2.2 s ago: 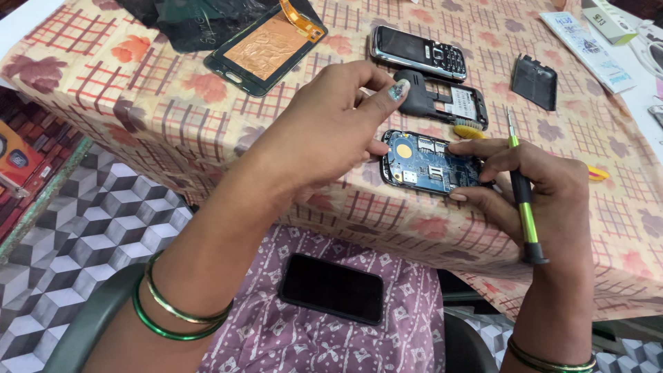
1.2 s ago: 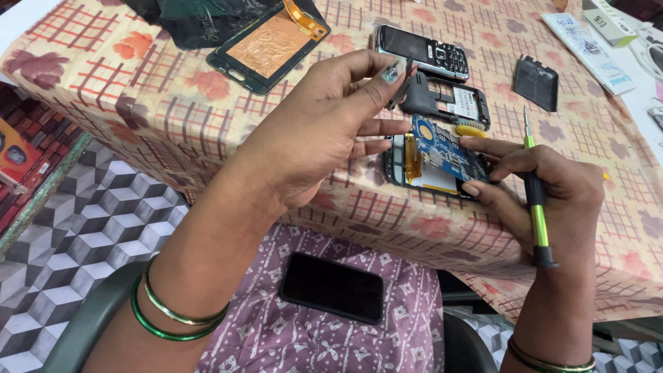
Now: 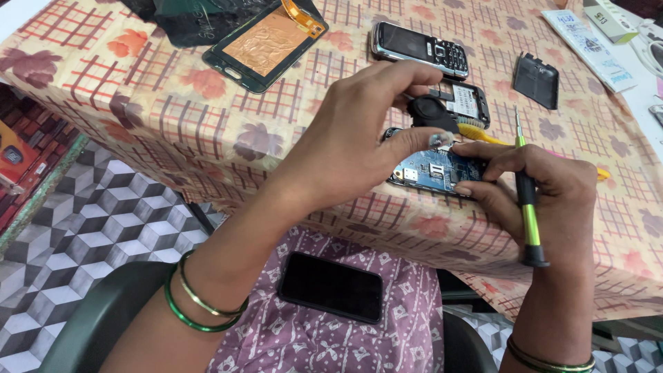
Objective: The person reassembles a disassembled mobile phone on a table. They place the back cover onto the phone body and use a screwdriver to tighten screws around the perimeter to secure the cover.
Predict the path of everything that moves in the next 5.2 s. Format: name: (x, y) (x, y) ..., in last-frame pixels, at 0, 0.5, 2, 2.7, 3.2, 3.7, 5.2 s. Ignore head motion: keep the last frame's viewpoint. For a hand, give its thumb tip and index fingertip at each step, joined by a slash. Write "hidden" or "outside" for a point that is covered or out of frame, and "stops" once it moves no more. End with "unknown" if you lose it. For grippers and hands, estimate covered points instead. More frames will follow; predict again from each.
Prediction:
green and black screwdriver: (526, 192) (565, 185) (534, 186) (567, 157) (553, 169) (544, 172) (551, 170)
small black speaker module: (431, 114) (433, 136) (440, 141) (407, 89) (387, 96) hidden hidden
left hand: (439, 135)/(437, 71) (434, 161)/(443, 93) (434, 171)/(468, 88) (414, 109)/(411, 55) (388, 113)/(390, 67) (357, 122)/(375, 89) (427, 81)/(407, 70)
right hand: (461, 184)/(488, 179) (529, 144)/(517, 148) (453, 181)/(487, 147) (514, 104)/(520, 101) (512, 127)/(506, 127) (500, 134)/(501, 127) (514, 132)/(515, 128)

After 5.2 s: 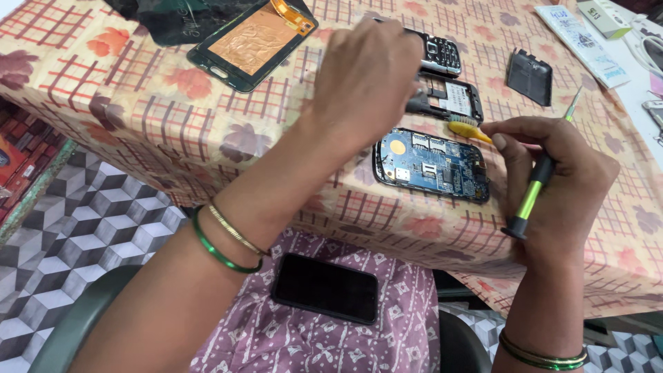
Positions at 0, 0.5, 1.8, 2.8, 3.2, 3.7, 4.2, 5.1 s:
green and black screwdriver: (542, 170) (538, 163) (564, 139) (525, 152) (522, 157) (533, 160) (546, 165) (538, 172)
black phone back housing with white label: (439, 96) (439, 95) (444, 97) (459, 100) (460, 104) (468, 102) (475, 99) (463, 110)
small black speaker module: hidden hidden hidden hidden hidden (365, 103) (389, 111) (400, 155)
left hand: (418, 81)/(399, 71) (409, 99)/(391, 78) (425, 110)/(408, 69) (433, 118)/(433, 58) (429, 122)/(433, 59) (368, 121)/(355, 99) (392, 129)/(400, 73) (395, 192)/(400, 120)
right hand: (505, 132)/(505, 128) (515, 139)/(511, 121) (537, 121)/(564, 117) (490, 136)/(508, 82) (488, 148)/(507, 88) (491, 142)/(514, 89) (490, 138)/(522, 88) (480, 149)/(509, 94)

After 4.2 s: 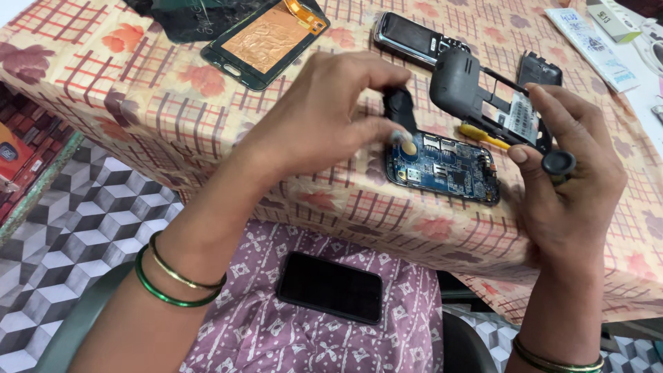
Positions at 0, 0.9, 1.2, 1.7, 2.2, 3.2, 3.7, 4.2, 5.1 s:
green and black screwdriver: (557, 167) (550, 173) (552, 173) (563, 189) (557, 205) (539, 210) (524, 211) (518, 212) (511, 206)
black phone back housing with white label: (489, 98) (478, 109) (478, 109) (479, 126) (479, 136) (463, 152) (448, 158) (445, 161) (437, 161)
small black speaker module: (400, 110) (410, 154) (410, 153) (408, 153) (407, 153) (398, 147) hidden hidden hidden
left hand: (402, 127)/(411, 72) (403, 191)/(409, 119) (402, 192)/(400, 122) (396, 179)/(402, 126) (397, 178)/(401, 133) (404, 182)/(393, 122) (402, 187)/(407, 109) (402, 186)/(408, 122) (395, 185)/(395, 129)
right hand: (501, 138)/(535, 89) (491, 149)/(522, 94) (492, 148)/(525, 95) (503, 163)/(530, 112) (500, 172)/(529, 122) (487, 185)/(510, 129) (478, 194)/(496, 135) (473, 204)/(486, 138) (466, 200)/(478, 144)

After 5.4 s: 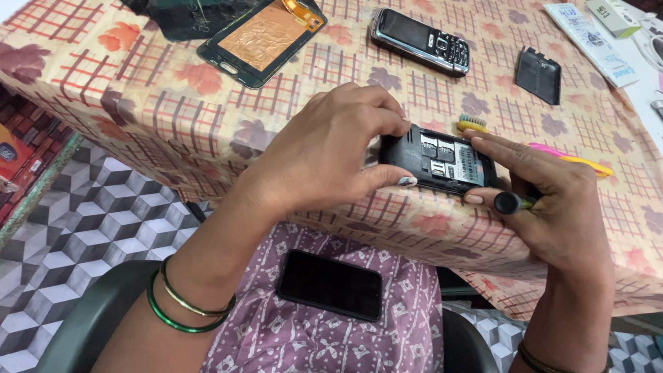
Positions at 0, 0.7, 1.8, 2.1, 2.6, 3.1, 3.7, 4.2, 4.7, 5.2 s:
green and black screwdriver: (514, 203) (513, 204) (545, 187) (544, 185) (638, 196) (611, 196) (619, 169) (612, 175) (594, 172) (587, 170)
phone body with blue circuit board: (438, 163) (440, 164) (441, 164) (441, 164) (442, 164) (442, 163) (445, 164) (427, 154) (426, 150) (427, 148)
black phone back housing with white label: (438, 160) (440, 162) (441, 162) (441, 162) (442, 162) (442, 162) (445, 162) (427, 152) (426, 148) (427, 146)
left hand: (399, 175)/(396, 131) (417, 194)/(414, 128) (421, 190)/(419, 130) (427, 182)/(415, 133) (426, 184)/(418, 134) (428, 190)/(418, 133) (428, 188)/(419, 127) (397, 171)/(403, 114) (392, 163)/(403, 112) (395, 165)/(403, 109)
right hand: (466, 199)/(478, 140) (463, 203)/(477, 139) (509, 180)/(504, 152) (506, 178)/(500, 152) (630, 161)/(574, 165) (656, 184)/(587, 168) outside/(590, 168) (565, 144)/(583, 129) (558, 150)/(549, 144) (540, 147)/(538, 150)

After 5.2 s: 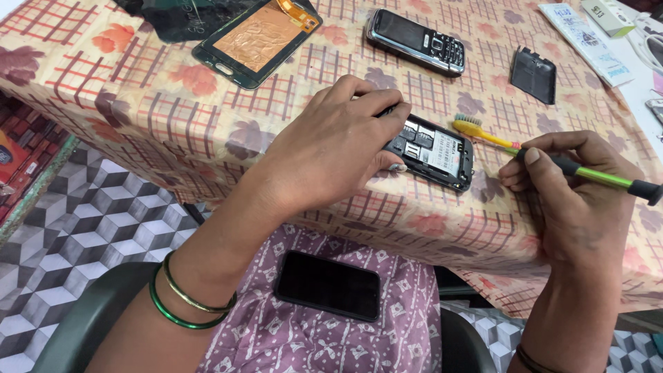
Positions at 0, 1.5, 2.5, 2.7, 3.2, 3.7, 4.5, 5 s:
green and black screwdriver: (580, 171) (581, 183) (578, 201) (578, 201) (576, 204) (575, 205) (573, 203) (574, 182)
black phone back housing with white label: (422, 147) (421, 147) (430, 150) stops
left hand: (390, 167)/(398, 111) (414, 179)/(418, 95) (435, 183)/(437, 125) unknown
right hand: (534, 148)/(531, 151) (555, 173)/(551, 165) (553, 194)/(542, 188) (547, 195)/(539, 188) (546, 203)/(536, 190) (544, 211)/(535, 193) (546, 205)/(536, 192) (558, 167)/(534, 173)

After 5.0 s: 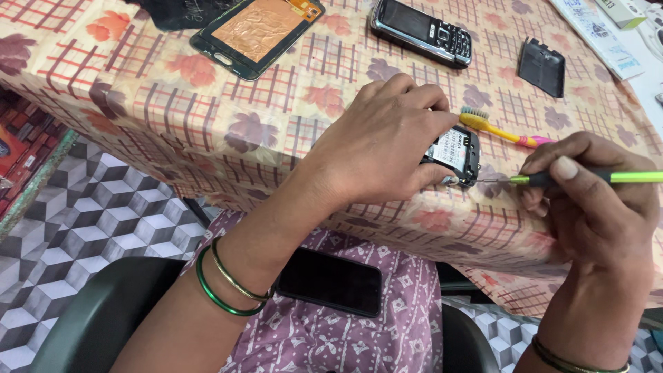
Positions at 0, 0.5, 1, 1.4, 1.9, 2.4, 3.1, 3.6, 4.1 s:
green and black screwdriver: (580, 178) (582, 138) (572, 122) (581, 122) (614, 104) (590, 71) (592, 108) (579, 91) (592, 103)
phone body with blue circuit board: (437, 148) (441, 147) (444, 147) (401, 132) stops
black phone back housing with white label: (438, 146) (442, 146) (445, 146) (401, 129) stops
left hand: (443, 180)/(445, 122) (448, 181)/(448, 122) (452, 185)/(447, 123) (554, 123)/(575, 76) outside/(627, 63) (625, 63)/(583, 57) (626, 103)/(598, 87) (562, 83)/(553, 92) (609, 100)/(601, 80)
right hand: (564, 163)/(539, 169) (564, 146)/(528, 153) (553, 124)/(512, 153) (563, 125)/(523, 156) (513, 151)/(550, 116) (566, 129)/(525, 131) (524, 127)/(556, 129) (537, 141)/(523, 137) (516, 136)/(542, 127)

